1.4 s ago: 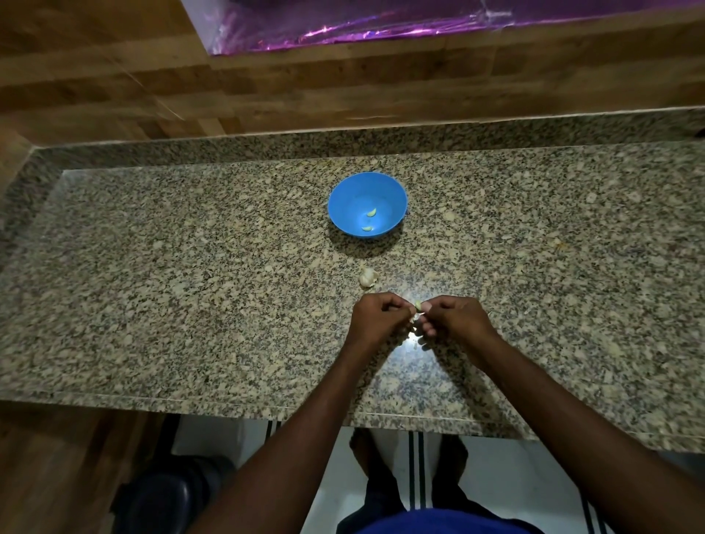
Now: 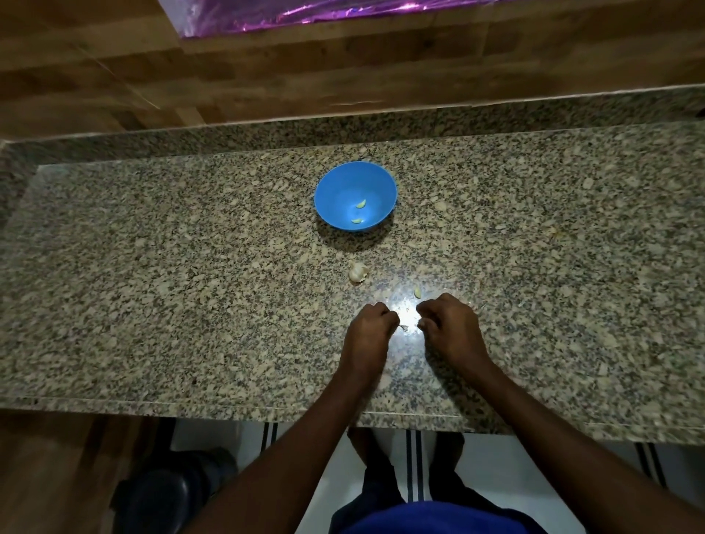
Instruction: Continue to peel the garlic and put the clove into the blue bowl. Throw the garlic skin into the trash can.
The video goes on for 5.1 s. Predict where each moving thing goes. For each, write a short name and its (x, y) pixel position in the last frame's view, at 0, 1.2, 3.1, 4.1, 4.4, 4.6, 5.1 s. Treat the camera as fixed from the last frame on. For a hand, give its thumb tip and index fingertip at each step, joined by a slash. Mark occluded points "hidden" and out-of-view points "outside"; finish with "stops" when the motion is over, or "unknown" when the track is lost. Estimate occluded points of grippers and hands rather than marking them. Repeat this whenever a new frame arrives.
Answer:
papery garlic skin scraps: (403, 326) (250, 363) hidden hidden hidden hidden hidden
left hand: (389, 329)/(388, 334) (242, 365)/(244, 358) outside outside (25, 510)/(40, 498) (174, 422)/(188, 417) (394, 331)/(380, 306)
right hand: (423, 323)/(438, 329) (279, 357)/(276, 355) (132, 501)/(139, 496) outside (77, 464)/(64, 483) (249, 386)/(233, 401) (427, 306)/(431, 301)

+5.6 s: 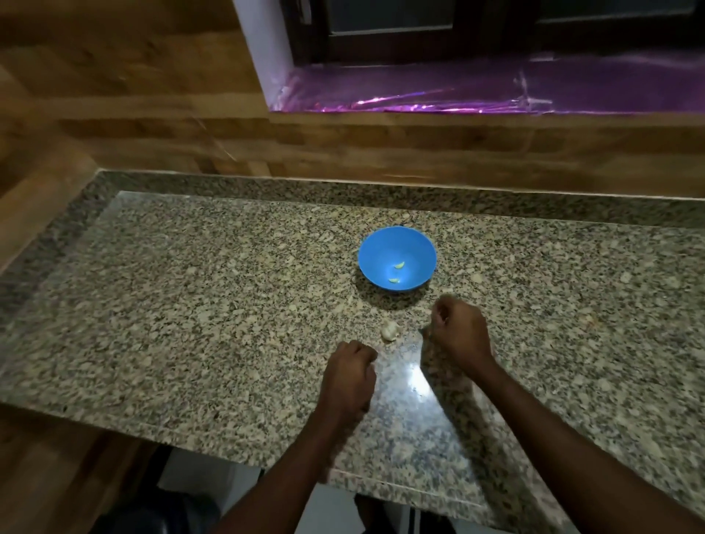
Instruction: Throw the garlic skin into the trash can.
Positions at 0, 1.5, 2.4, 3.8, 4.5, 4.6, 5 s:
white garlic bulb: (390, 331) (432, 338) (395, 332) stops
left hand: (369, 369)/(373, 359) (423, 347)/(430, 324) (400, 331)/(394, 313) (434, 358)/(437, 356) (452, 357)/(452, 354) (455, 357)/(455, 354) (444, 352)/(444, 350)
right hand: (438, 317)/(437, 321) (439, 352)/(432, 343) (459, 357)/(461, 347) (456, 364)/(451, 354) (463, 355)/(466, 372) (464, 351)/(473, 369) (457, 348)/(469, 366)

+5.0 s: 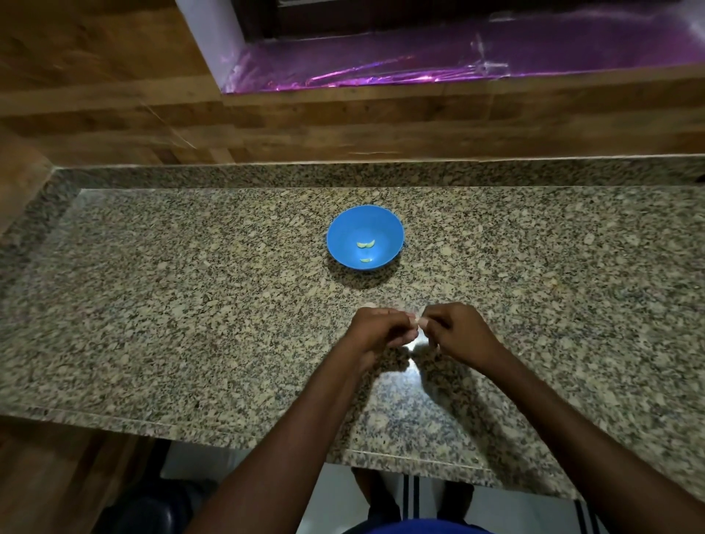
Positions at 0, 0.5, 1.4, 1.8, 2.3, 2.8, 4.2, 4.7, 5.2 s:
left hand: (411, 326)/(411, 325) (401, 338)/(405, 333) (409, 332)/(410, 333) (406, 331)/(407, 331) (408, 330)/(408, 332) (409, 327)/(412, 328) (415, 330)/(417, 329) (422, 333)/(419, 331) (420, 336)/(420, 331)
right hand: (423, 321)/(434, 338) (429, 327)/(422, 344) (422, 327)/(423, 345) (424, 345)/(423, 353) (415, 331)/(417, 334) (422, 330)/(417, 331) (425, 329)/(422, 322) (428, 331)/(425, 322) (426, 327)/(422, 328)

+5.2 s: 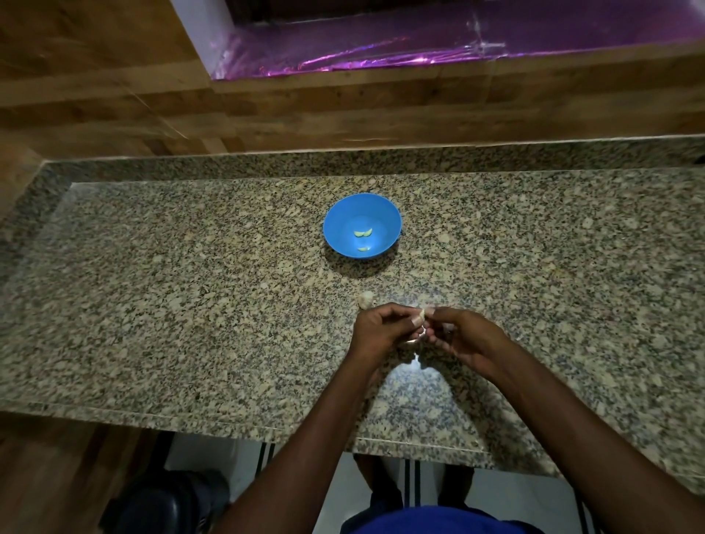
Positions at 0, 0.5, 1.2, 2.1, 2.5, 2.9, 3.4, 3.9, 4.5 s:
left hand: (419, 323)/(419, 318) (416, 320)/(415, 311) (411, 323)/(412, 320) (402, 326)/(402, 326) (409, 319)/(411, 322) (416, 321)/(414, 327) (411, 319)/(413, 314) (411, 323)/(417, 317) (414, 319)/(420, 313)
right hand: (425, 314)/(421, 315) (422, 320)/(420, 322) (423, 328)/(419, 327) (426, 323)/(427, 328) (428, 322)/(430, 326) (427, 324)/(435, 332) (423, 319)/(423, 336) (422, 324)/(421, 338) (429, 325)/(429, 329)

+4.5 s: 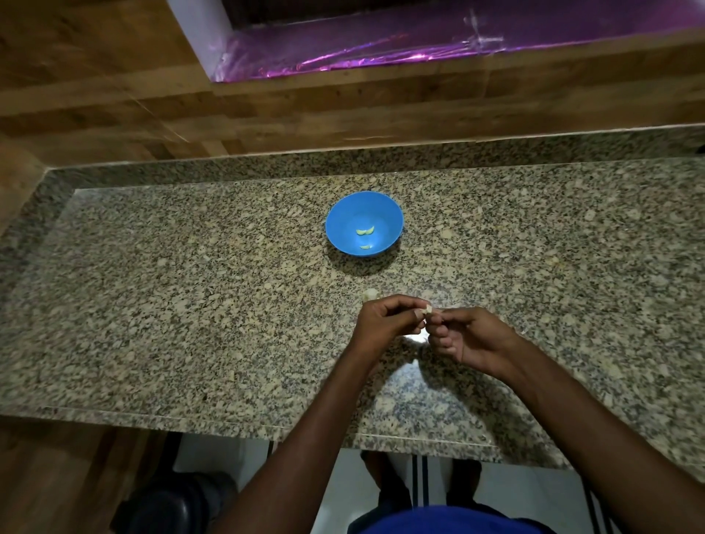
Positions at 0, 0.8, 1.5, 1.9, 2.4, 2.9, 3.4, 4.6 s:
garlic clove: (427, 309) (411, 315) (410, 302) (410, 302) (410, 302) (410, 302) (410, 302) hidden
papery garlic skin scraps: hidden (428, 336) (444, 334) (450, 340) hidden hidden hidden outside
left hand: (419, 314)/(424, 308) (405, 317)/(408, 313) (412, 340)/(402, 329) (419, 364)/(425, 356) (375, 326)/(380, 321) (397, 392)/(404, 385) (387, 383)/(395, 380) outside
right hand: (434, 320)/(434, 324) (434, 327)/(429, 335) (450, 331)/(447, 337) (456, 337)/(452, 343) (447, 348)/(442, 347) (446, 358)/(446, 362) (444, 373)/(437, 371) outside

